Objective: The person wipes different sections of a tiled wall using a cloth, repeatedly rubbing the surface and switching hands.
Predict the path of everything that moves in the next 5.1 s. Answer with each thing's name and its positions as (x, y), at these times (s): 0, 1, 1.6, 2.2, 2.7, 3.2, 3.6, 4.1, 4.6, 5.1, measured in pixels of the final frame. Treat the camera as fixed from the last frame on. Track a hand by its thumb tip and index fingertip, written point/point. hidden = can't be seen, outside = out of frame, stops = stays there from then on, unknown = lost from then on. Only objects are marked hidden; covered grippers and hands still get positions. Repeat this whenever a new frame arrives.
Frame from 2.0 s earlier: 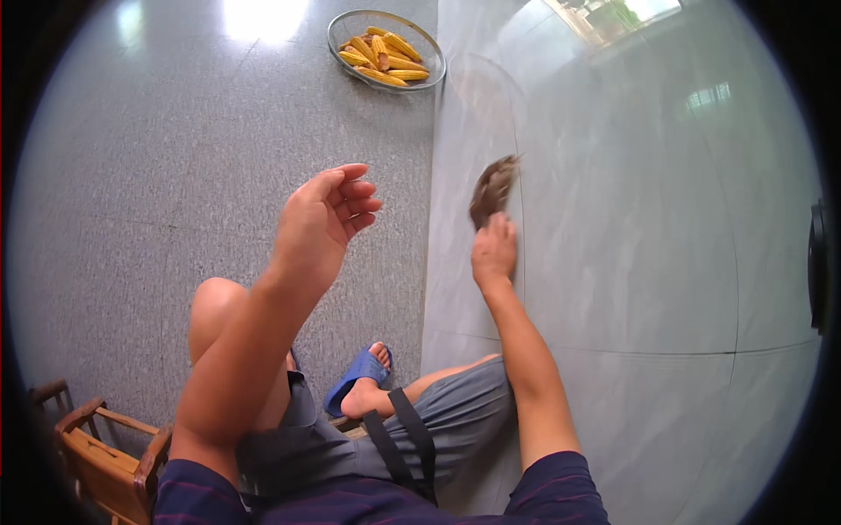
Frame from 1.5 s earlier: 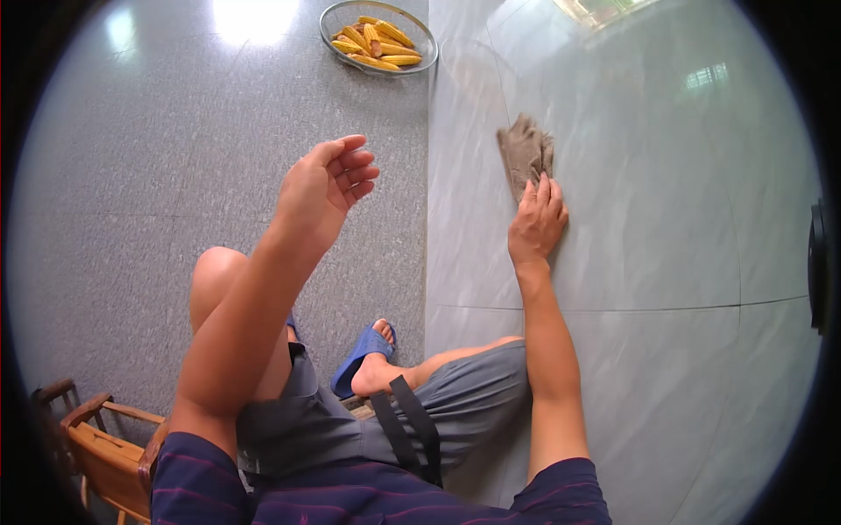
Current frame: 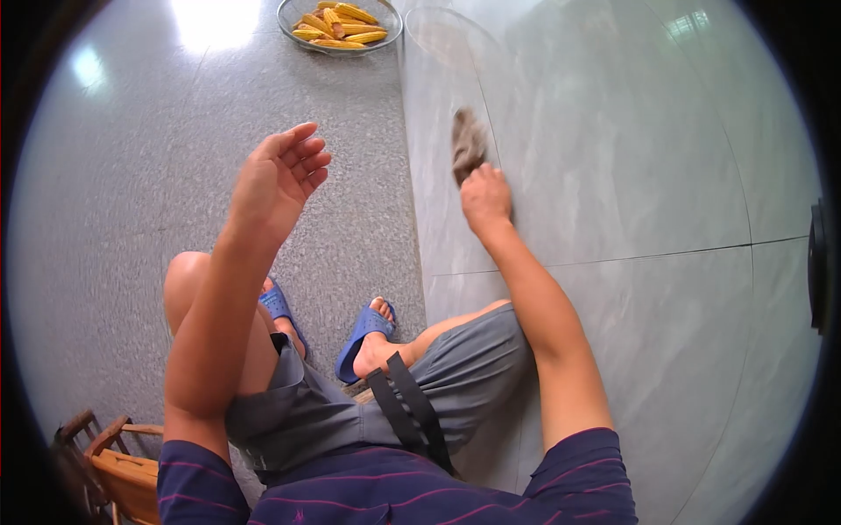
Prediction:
brown cleaning cloth: (468, 147) (462, 275) (428, 251) (443, 175) (444, 162) (468, 283) (525, 110) (466, 269) (461, 227) (574, 176)
left hand: (291, 135)/(313, 129) (331, 148)/(351, 148) (328, 153)/(353, 153) (336, 152)/(360, 152) (332, 149)/(356, 148) (326, 148)/(350, 146) (351, 152)/(374, 155) (405, 203)/(407, 208) (445, 198)/(458, 204) (584, 169)/(577, 143)
right hand: (470, 192)/(469, 188) (464, 224)/(462, 226) (446, 243)/(446, 243) (445, 218)/(448, 217) (463, 190)/(461, 191) (465, 257)/(463, 253) (537, 157)/(534, 149) (478, 237)/(466, 232) (500, 219)/(509, 197) (481, 251)/(471, 254)

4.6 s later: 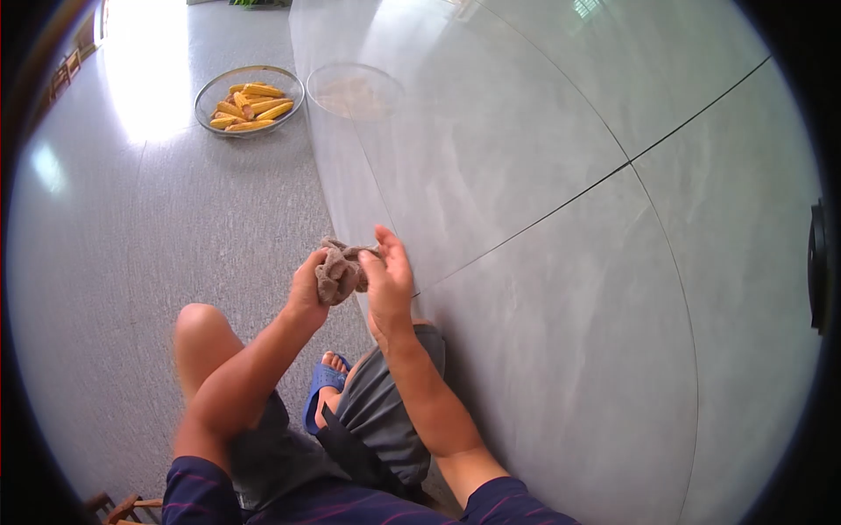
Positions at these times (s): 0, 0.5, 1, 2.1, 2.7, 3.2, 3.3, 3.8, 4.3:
brown cleaning cloth: (340, 272) (421, 188) (456, 191) (420, 174) (473, 210) (514, 240) (521, 252) (444, 190) (457, 193)
left hand: (324, 250)/(340, 251) (427, 178)/(417, 155) (479, 243)/(482, 201) (453, 209)/(425, 154) (498, 290)/(515, 241) (520, 334)/(550, 288) (519, 334)/(555, 298) (483, 237)/(465, 174) (488, 252)/(479, 183)
right hand: (365, 255)/(376, 231) (360, 289)/(351, 294) (304, 346)/(307, 325) (294, 347)/(294, 328) (304, 354)/(307, 340) (302, 358)/(300, 332) (306, 356)/(305, 331) (309, 363)/(304, 337) (317, 358)/(311, 332)

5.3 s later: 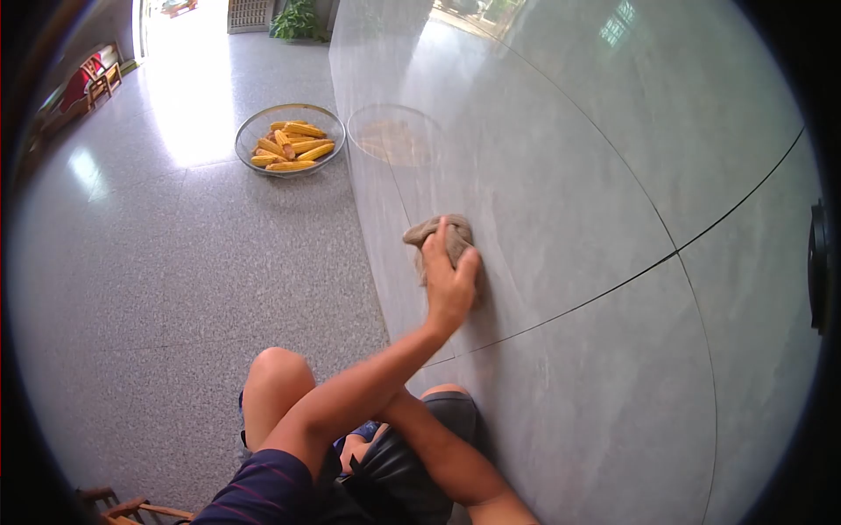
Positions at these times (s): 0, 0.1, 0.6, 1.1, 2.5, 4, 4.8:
brown cleaning cloth: (447, 244) (481, 247) (517, 241) (594, 312) (537, 190) (506, 240) (479, 240)
left hand: (478, 258)/(452, 216) (512, 291)/(496, 231) (535, 293)/(531, 224) (569, 413)/(610, 386) (557, 239)/(550, 158) (534, 319)/(543, 251) (505, 288)/(491, 228)
right hand: (341, 396)/(339, 376) (338, 400)/(335, 378) (343, 399)/(341, 369) (348, 396)/(344, 377) (321, 399)/(321, 364) (331, 418)/(326, 385) (332, 422)/(326, 397)

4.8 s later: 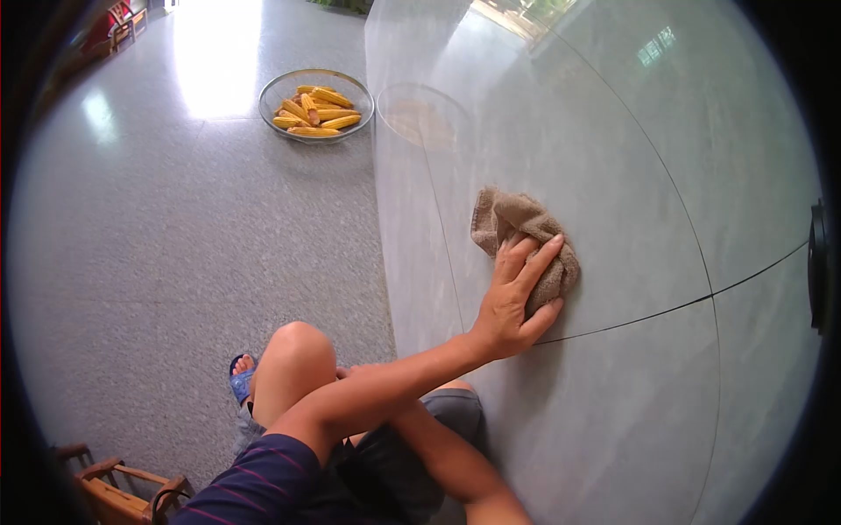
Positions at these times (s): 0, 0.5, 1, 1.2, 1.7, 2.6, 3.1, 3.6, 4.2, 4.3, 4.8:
brown cleaning cloth: (528, 243) (441, 263) (453, 237) (435, 292) (603, 282) (547, 266) (612, 260) (738, 448) (495, 253) (487, 300) (603, 520)
left hand: (544, 294)/(543, 233) (462, 251)/(439, 235) (475, 245)/(459, 213) (435, 259)/(426, 260) (577, 383)/(619, 353) (565, 331)/(568, 266) (611, 325)/(649, 267) (701, 492)/(733, 472) (518, 242)/(496, 206) (502, 300)/(492, 257) outside
right hand: (336, 405)/(332, 378) (338, 397)/(338, 372) (339, 385)/(339, 366) (338, 392)/(336, 376) (339, 402)/(338, 380) (334, 396)/(335, 378) (339, 387)/(336, 358) (336, 370)/(331, 345) (324, 378)/(321, 348) (336, 380)/(333, 353) (340, 373)/(336, 358)

